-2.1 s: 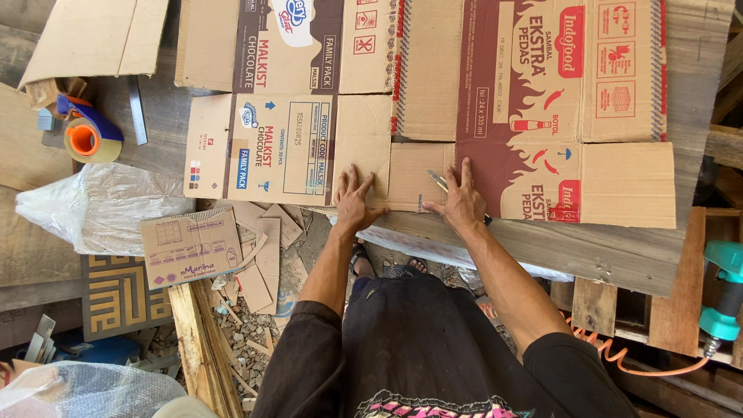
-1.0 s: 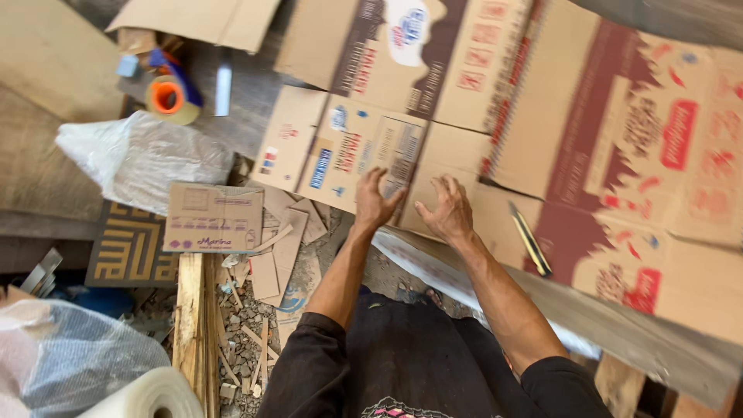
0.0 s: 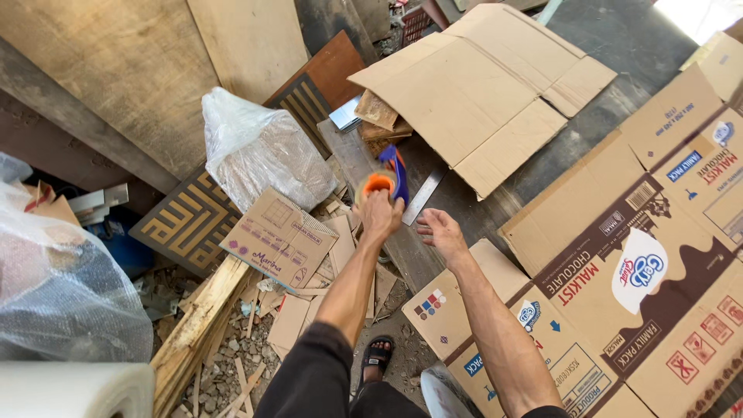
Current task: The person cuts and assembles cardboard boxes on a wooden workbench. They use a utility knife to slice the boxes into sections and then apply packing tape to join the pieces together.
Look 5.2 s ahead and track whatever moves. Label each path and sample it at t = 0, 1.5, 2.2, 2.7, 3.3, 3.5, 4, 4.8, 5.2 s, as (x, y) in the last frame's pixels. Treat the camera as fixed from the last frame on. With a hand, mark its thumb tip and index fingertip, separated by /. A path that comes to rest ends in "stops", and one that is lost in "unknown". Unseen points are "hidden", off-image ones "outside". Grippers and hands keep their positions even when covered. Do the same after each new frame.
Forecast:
orange and blue tape dispenser: (387, 181) outside outside outside outside outside outside outside outside
left hand: (401, 202)/(391, 198) outside outside outside (722, 377)/(721, 370) (719, 374)/(718, 371) (717, 374)/(718, 366) outside outside
right hand: (424, 210)/(425, 210) outside outside outside outside outside outside outside outside

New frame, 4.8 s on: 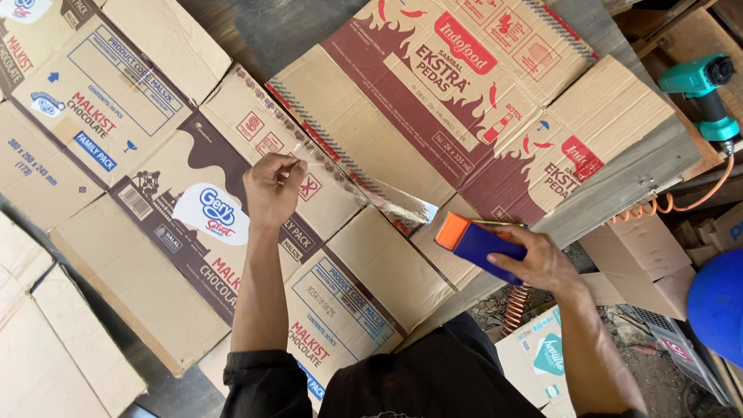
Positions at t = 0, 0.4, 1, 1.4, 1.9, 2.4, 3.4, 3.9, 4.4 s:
orange and blue tape dispenser: (479, 246) (502, 265) (541, 244) (503, 208) (507, 153) (498, 139) (428, 208) (431, 213) (391, 210)
flattened Gery Malkist cardboard box: (203, 192) (203, 192) (203, 192) (203, 192) (234, 231) (253, 237) (303, 278) stops
left hand: (305, 164)/(302, 165) (320, 233)/(318, 234) (403, 341)/(402, 344) (400, 339)/(388, 338) (450, 249)/(391, 295) (430, 251)/(380, 293) (432, 302)/(416, 320) (432, 302)/(420, 322) (453, 328)/(454, 328)
right hand: (491, 260)/(491, 233) (509, 271)/(509, 249) (541, 244)/(536, 214) (507, 207)/(497, 177) (507, 154)/(497, 117) (499, 137)/(483, 111) (428, 187)/(401, 168) (427, 192)/(403, 176) (385, 194)/(362, 181)

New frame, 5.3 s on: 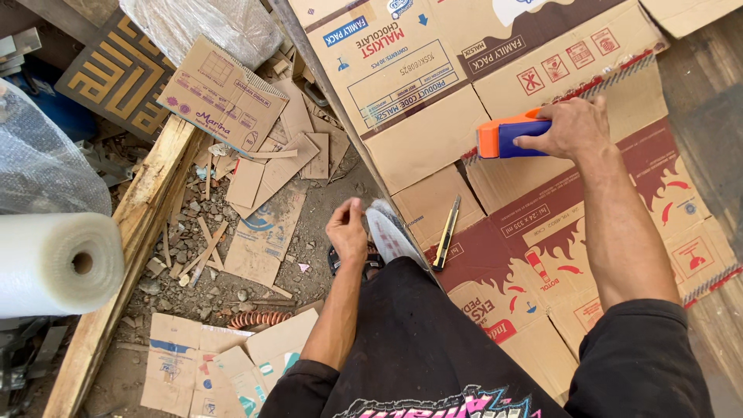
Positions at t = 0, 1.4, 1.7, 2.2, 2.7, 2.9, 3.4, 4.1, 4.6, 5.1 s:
orange and blue tape dispenser: (517, 136) (641, 315) (632, 319) stops
flattened red Indofood cardboard box: (586, 226) (592, 243) (591, 251) (583, 218) (579, 222) (580, 224) (585, 217) (582, 218) stops
left hand: (359, 204)/(357, 200) (477, 290)/(464, 243) (431, 219)/(408, 193) (422, 216)/(402, 187) (422, 215)/(403, 186) (422, 215)/(404, 186) (424, 216)/(402, 185) (414, 203)/(388, 171) stops
right hand: (515, 143)/(537, 119) (598, 305)/(645, 323) (554, 210)/(599, 185) (472, 173)/(493, 144) (473, 174)/(499, 149) (472, 176)/(500, 149) (462, 160)/(484, 127) (459, 155)/(474, 130) (448, 156)/(473, 129) (446, 161)/(474, 128)

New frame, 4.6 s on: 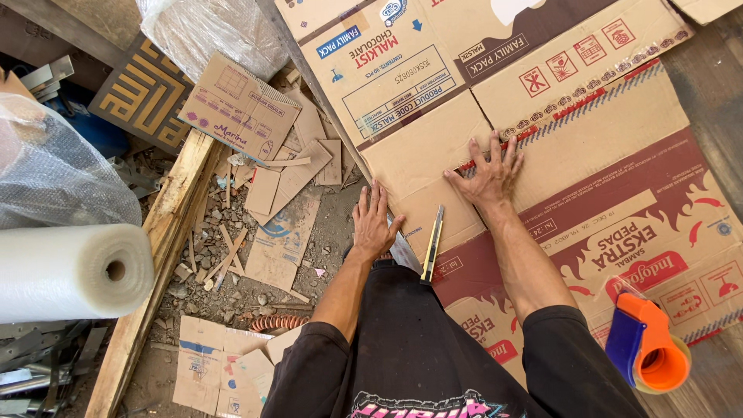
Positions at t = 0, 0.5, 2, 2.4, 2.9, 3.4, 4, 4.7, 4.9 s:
orange and blue tape dispenser: (644, 344) (644, 344) (695, 357) outside outside (718, 298) (533, 165) (521, 147) (521, 144)
left hand: (406, 216)/(385, 188) (406, 217)/(384, 189) (532, 324)/(528, 267) (581, 339)/(583, 256) (585, 250)/(585, 254) (461, 232)/(454, 232) (375, 221)/(369, 227) (380, 219)/(376, 222) (379, 219)/(376, 222)
right hand: (444, 170)/(470, 141) (442, 175)/(471, 140) (645, 357)/(694, 347) (692, 385)/(740, 376) outside (701, 316)/(716, 281) (519, 175)/(537, 153) (492, 157)/(514, 136) (486, 154)/(510, 132)

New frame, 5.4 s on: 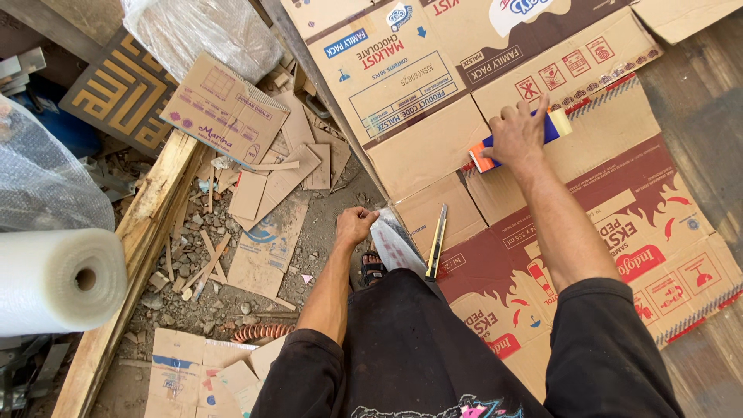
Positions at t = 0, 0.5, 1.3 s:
right hand: (479, 153)/(495, 125) (392, 235)/(400, 193) (390, 251)/(394, 197)

